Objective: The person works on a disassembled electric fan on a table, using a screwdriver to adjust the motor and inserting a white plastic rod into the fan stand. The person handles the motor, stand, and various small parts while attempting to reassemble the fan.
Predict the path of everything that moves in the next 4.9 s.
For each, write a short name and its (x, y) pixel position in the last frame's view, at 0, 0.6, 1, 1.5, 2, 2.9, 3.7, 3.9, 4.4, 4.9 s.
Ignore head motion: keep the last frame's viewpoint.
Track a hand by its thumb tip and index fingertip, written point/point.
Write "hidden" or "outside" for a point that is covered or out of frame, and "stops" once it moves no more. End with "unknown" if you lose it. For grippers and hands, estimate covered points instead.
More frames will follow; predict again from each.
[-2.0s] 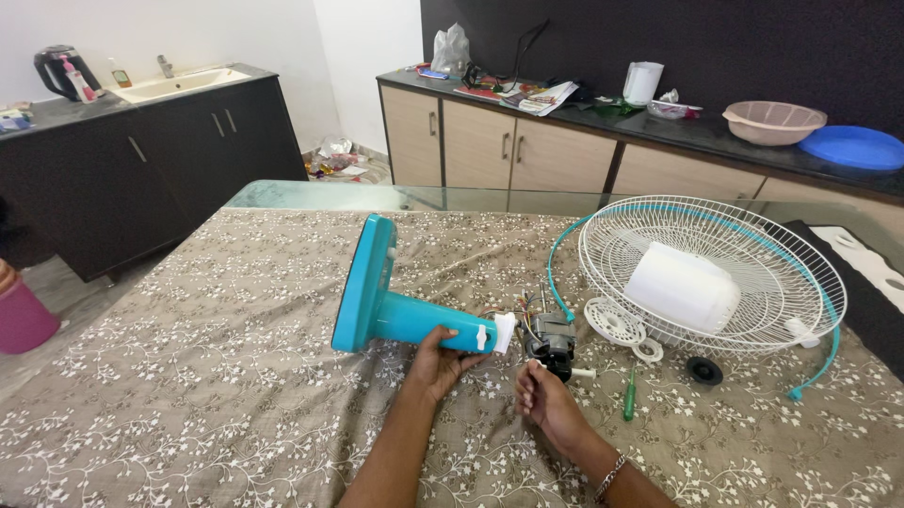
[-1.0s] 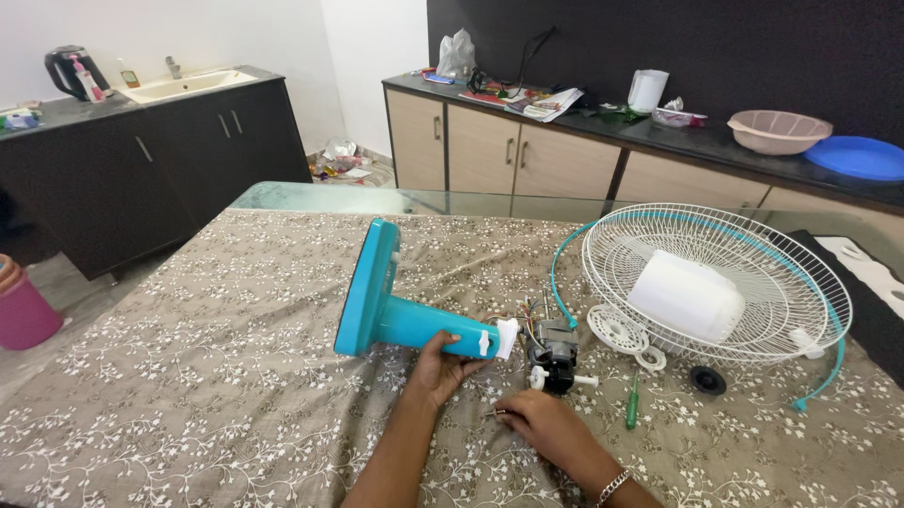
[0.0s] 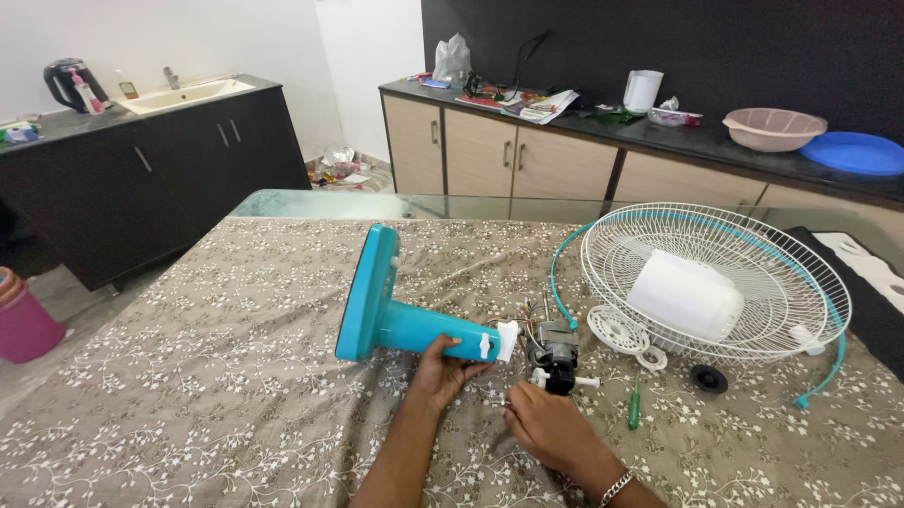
right hand: (504, 413)/(517, 408) (504, 404)/(518, 395) (509, 397)/(527, 400) (510, 402)/(524, 394) (504, 405)/(526, 400) (496, 417)/(525, 405) (510, 406)/(534, 399) stops

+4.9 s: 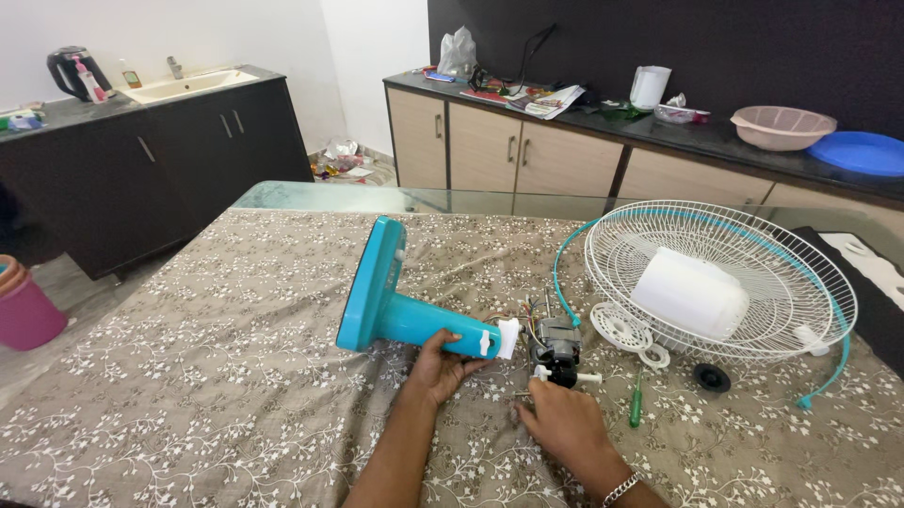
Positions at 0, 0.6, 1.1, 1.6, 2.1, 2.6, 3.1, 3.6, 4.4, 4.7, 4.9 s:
long metal bolt: (521, 397) (521, 395) (516, 397) (514, 340) (512, 286) (480, 300) hidden hidden hidden hidden hidden
right hand: (514, 404)/(537, 397) (510, 402)/(541, 402) (506, 409)/(541, 403) (526, 380)/(527, 385) (518, 284)/(513, 278) (481, 295)/(482, 294) (480, 318)/(483, 322) (479, 326)/(485, 328) (479, 318)/(491, 327) (477, 318)/(485, 327) (483, 318)/(480, 323)

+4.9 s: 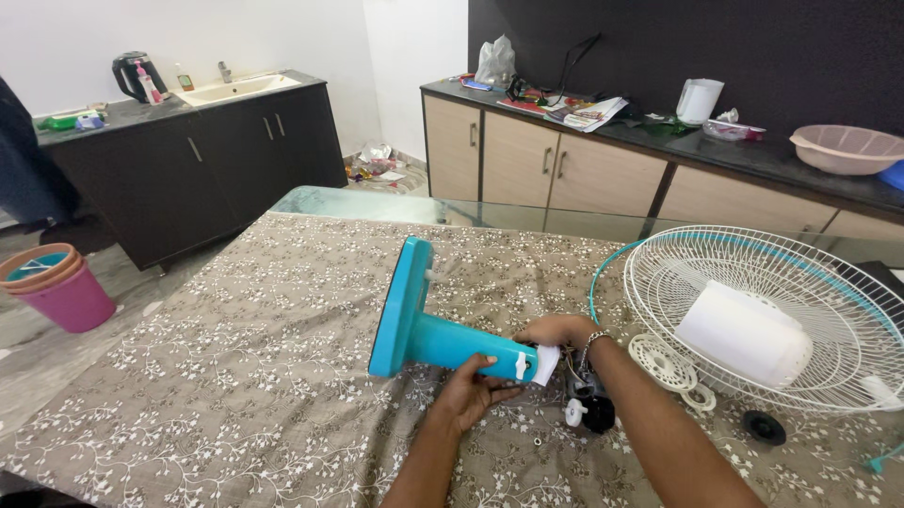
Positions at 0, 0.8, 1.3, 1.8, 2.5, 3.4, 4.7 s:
left hand: (491, 358)/(502, 356) (508, 362)/(504, 349) (507, 365)/(507, 357) (501, 361)/(506, 356) (505, 371)/(504, 356) stops
right hand: (517, 343)/(513, 347) (516, 335)/(528, 345) (545, 440)/(539, 429) (557, 458)/(543, 456) (549, 472)/(548, 460) (533, 387)/(534, 374) (532, 386)/(535, 372)

